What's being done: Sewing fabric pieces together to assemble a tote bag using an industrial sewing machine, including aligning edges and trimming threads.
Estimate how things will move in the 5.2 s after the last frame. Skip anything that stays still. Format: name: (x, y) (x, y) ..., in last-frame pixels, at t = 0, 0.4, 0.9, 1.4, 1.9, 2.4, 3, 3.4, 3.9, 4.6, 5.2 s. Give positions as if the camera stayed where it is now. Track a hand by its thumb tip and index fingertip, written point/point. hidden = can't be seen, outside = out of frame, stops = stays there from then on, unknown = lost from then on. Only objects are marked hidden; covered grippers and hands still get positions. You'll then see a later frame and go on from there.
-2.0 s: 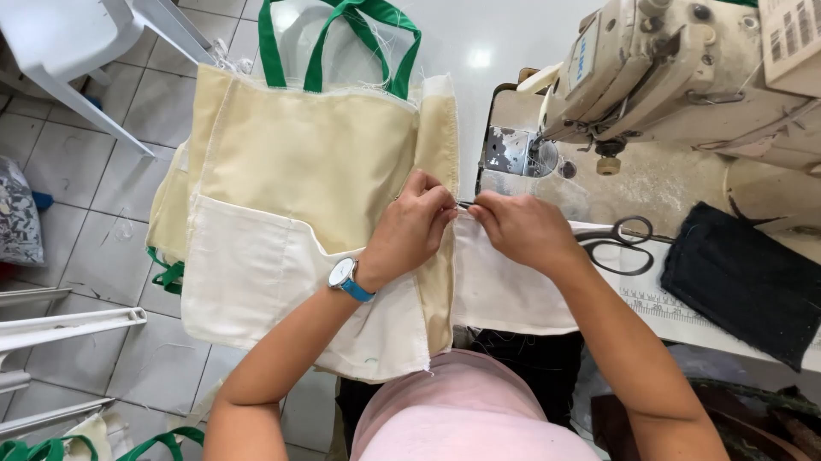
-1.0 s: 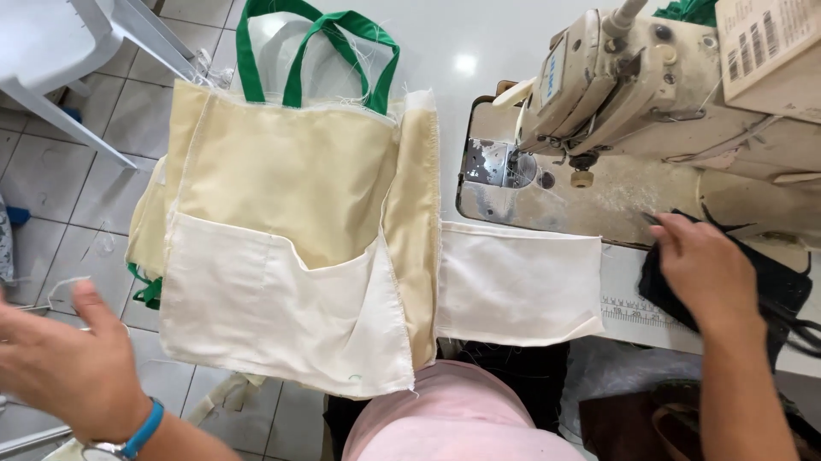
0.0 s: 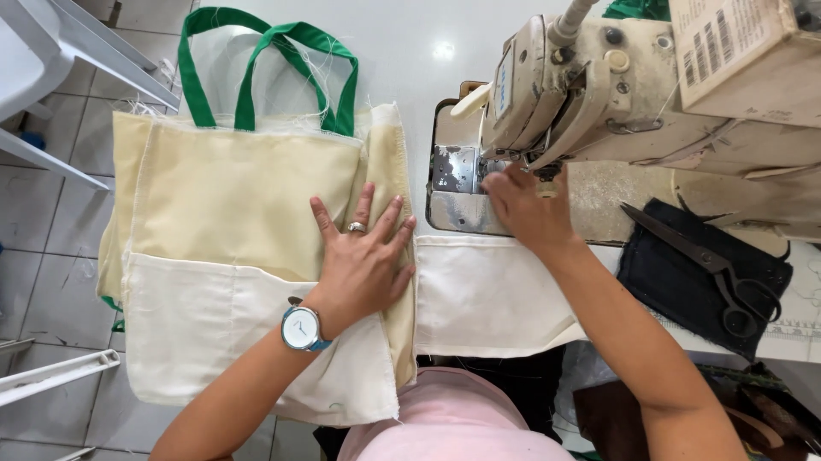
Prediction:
cream and white tote bag with green handles: (267, 261) (293, 236) (322, 209) (319, 207) (316, 206) (319, 206) (317, 206) (315, 205) (316, 205) (336, 188) (336, 177)
left hand: (410, 269)/(413, 224) (431, 263)/(442, 211) (432, 244)/(458, 211) (453, 250)/(470, 214) (443, 249)/(445, 233) (438, 226)/(444, 226) (480, 226)/(453, 222) (449, 208)/(433, 216) (452, 205)/(457, 205) (468, 182)/(469, 185) (470, 166)/(473, 171)
right hand: (488, 186)/(497, 189) (532, 177)/(552, 175) (464, 286)/(462, 243) (527, 255)/(536, 219) (517, 277)/(482, 244) (473, 247)/(458, 231) (473, 253)/(462, 239) (478, 253)/(458, 234) (476, 250)/(461, 235) (502, 225)/(478, 210) (500, 212)/(486, 198)

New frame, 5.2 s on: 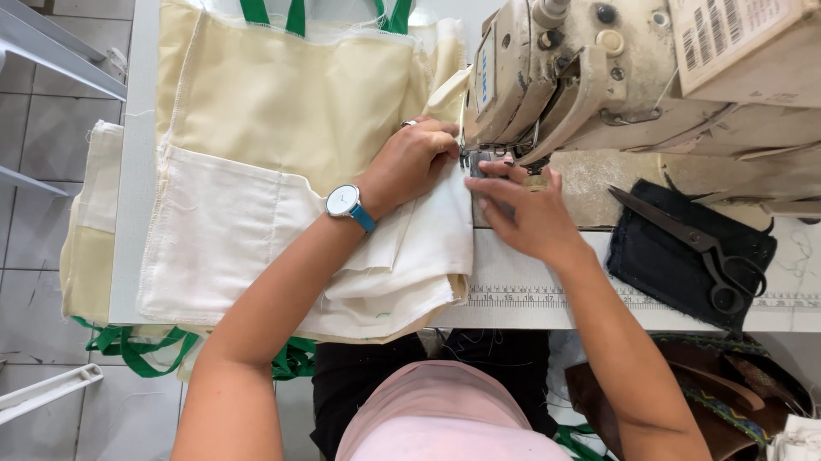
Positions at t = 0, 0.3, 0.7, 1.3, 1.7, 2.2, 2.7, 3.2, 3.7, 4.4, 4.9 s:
large black scissors: (698, 241) (698, 241) (698, 241) (698, 241) (698, 241) (698, 241) (698, 241) (698, 241) (698, 241) (579, 238) (537, 230)
right hand: (484, 203)/(469, 189) (496, 162)/(503, 161) (586, 179)/(591, 167) (728, 219)/(728, 208) (707, 222)/(773, 199) (500, 168)/(505, 177) (524, 163)/(516, 152) (500, 158)/(508, 162) (624, 194)/(631, 170) (517, 209)/(533, 208) (486, 181)/(500, 174)

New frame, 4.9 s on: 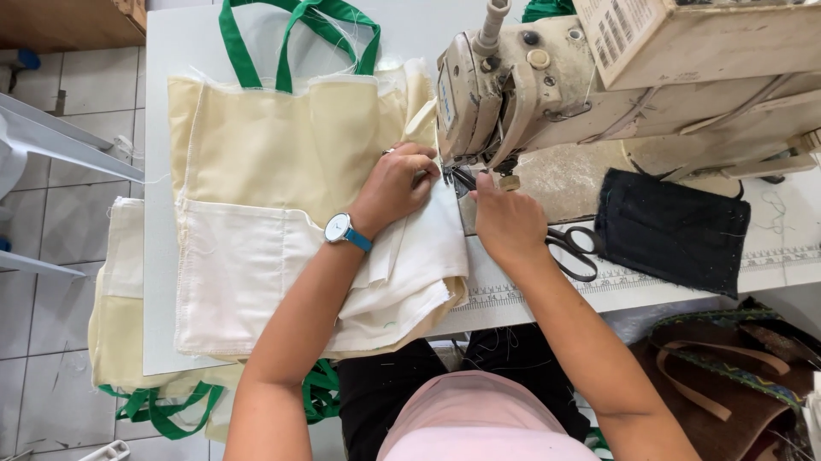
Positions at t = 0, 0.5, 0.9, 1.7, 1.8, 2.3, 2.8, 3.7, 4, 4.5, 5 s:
large black scissors: (526, 224) (557, 198) (585, 326) (684, 219) stops
left hand: (430, 180)/(436, 179) (430, 180)/(436, 178) (432, 182)/(436, 180) (453, 295)/(447, 277) (455, 290)/(437, 272) (434, 266)/(441, 271) (430, 272)/(436, 277) (434, 279)/(445, 274) (476, 289)/(460, 278) (445, 253)/(466, 229) (448, 252)/(461, 235)
right hand: (473, 191)/(486, 183) (517, 189)/(517, 176) (539, 332)/(528, 302) (495, 363)/(486, 350) (503, 351)/(492, 341) (461, 257)/(457, 253) (444, 253)/(437, 250) (445, 264)/(440, 259) (457, 271)/(454, 269) (468, 274)/(460, 274) (467, 272)/(460, 271)

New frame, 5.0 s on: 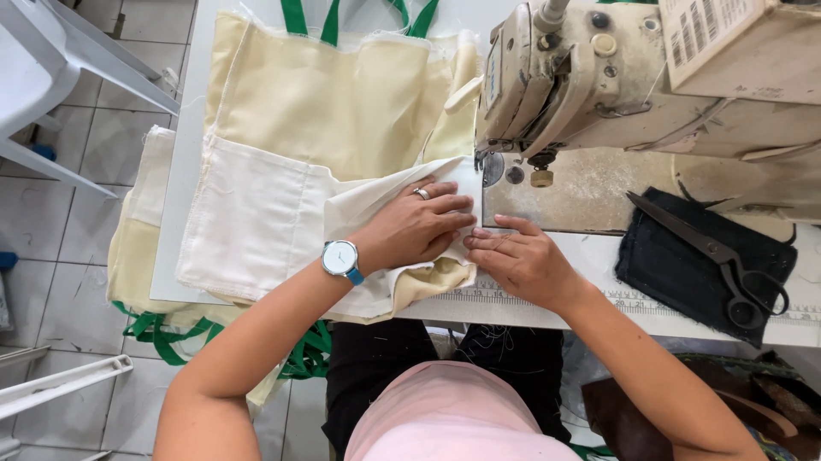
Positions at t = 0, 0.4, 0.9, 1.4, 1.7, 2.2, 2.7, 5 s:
cream and white tote bag with green handles: (333, 169) (337, 154) (337, 116) (340, 107) (342, 106) (339, 102) (338, 87) (335, 75)
left hand: (459, 236)/(476, 222) (455, 214)/(474, 201) (447, 181)/(459, 169) (463, 227)/(464, 213) (460, 235)/(464, 212) (456, 221)/(466, 199) (454, 200)/(460, 182) (461, 179)/(459, 160)
right hand: (474, 260)/(466, 257) (479, 236)/(470, 236) (472, 203)/(464, 203) (475, 203)/(470, 196) (476, 219)/(471, 204) (489, 207)/(483, 186) (780, 216)/(801, 202) unknown

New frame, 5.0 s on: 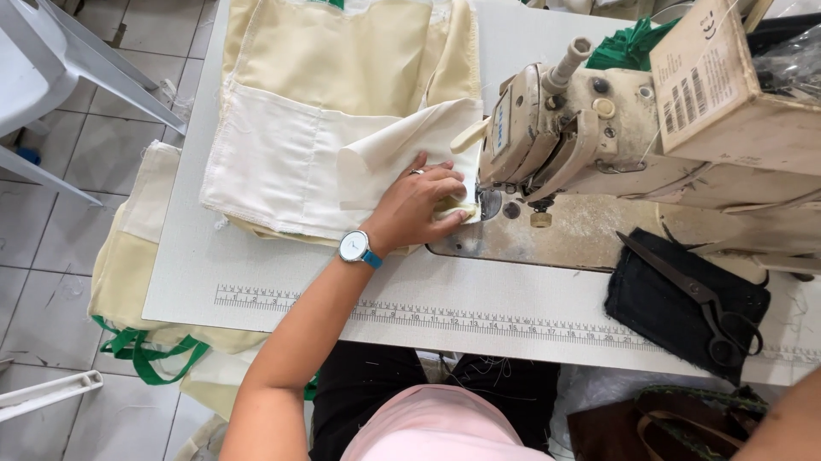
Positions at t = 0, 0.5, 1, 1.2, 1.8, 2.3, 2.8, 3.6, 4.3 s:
cream and white tote bag with green handles: (349, 113) (280, 129) (256, 248) (259, 248) (252, 252) (255, 278) (267, 299) (257, 305) (251, 326)
large black scissors: (697, 292) (697, 292) (697, 292) (683, 294) (499, 280) (506, 281) (503, 306) (502, 283) (671, 306)
left hand: (466, 217)/(464, 199) (427, 176)/(420, 162) (427, 254)/(410, 220) (426, 254)/(412, 223) (421, 256)/(418, 244) (429, 321)/(419, 304) (371, 228)/(384, 210) (389, 261)/(385, 259) (314, 354)/(318, 378)

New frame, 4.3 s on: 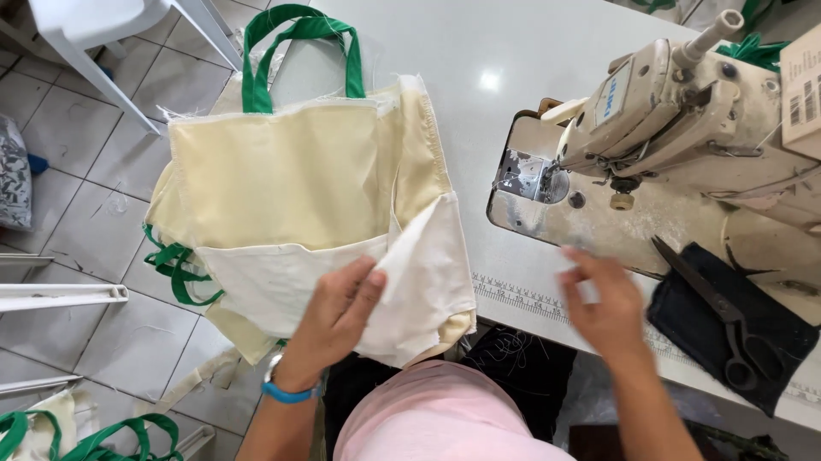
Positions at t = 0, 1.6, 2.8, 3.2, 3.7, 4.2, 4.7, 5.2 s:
cream and white tote bag with green handles: (327, 233) (224, 260) (329, 223) (332, 229) (337, 233) (326, 233) (328, 237) (331, 227)
left hand: (380, 272)/(375, 298) (207, 20)/outside (386, 209)/(392, 189) (478, 228)/(491, 223) (522, 185)/(530, 177) (457, 185)/(486, 174) (463, 217)/(460, 214) (509, 257)/(522, 248)
right hand: (570, 276)/(571, 254) (364, 331)/(380, 292) (561, 237)/(550, 220) (510, 274)/(540, 233) (511, 289)/(523, 279) (529, 273)/(546, 256) (510, 286)/(517, 275) (481, 344)/(478, 342)

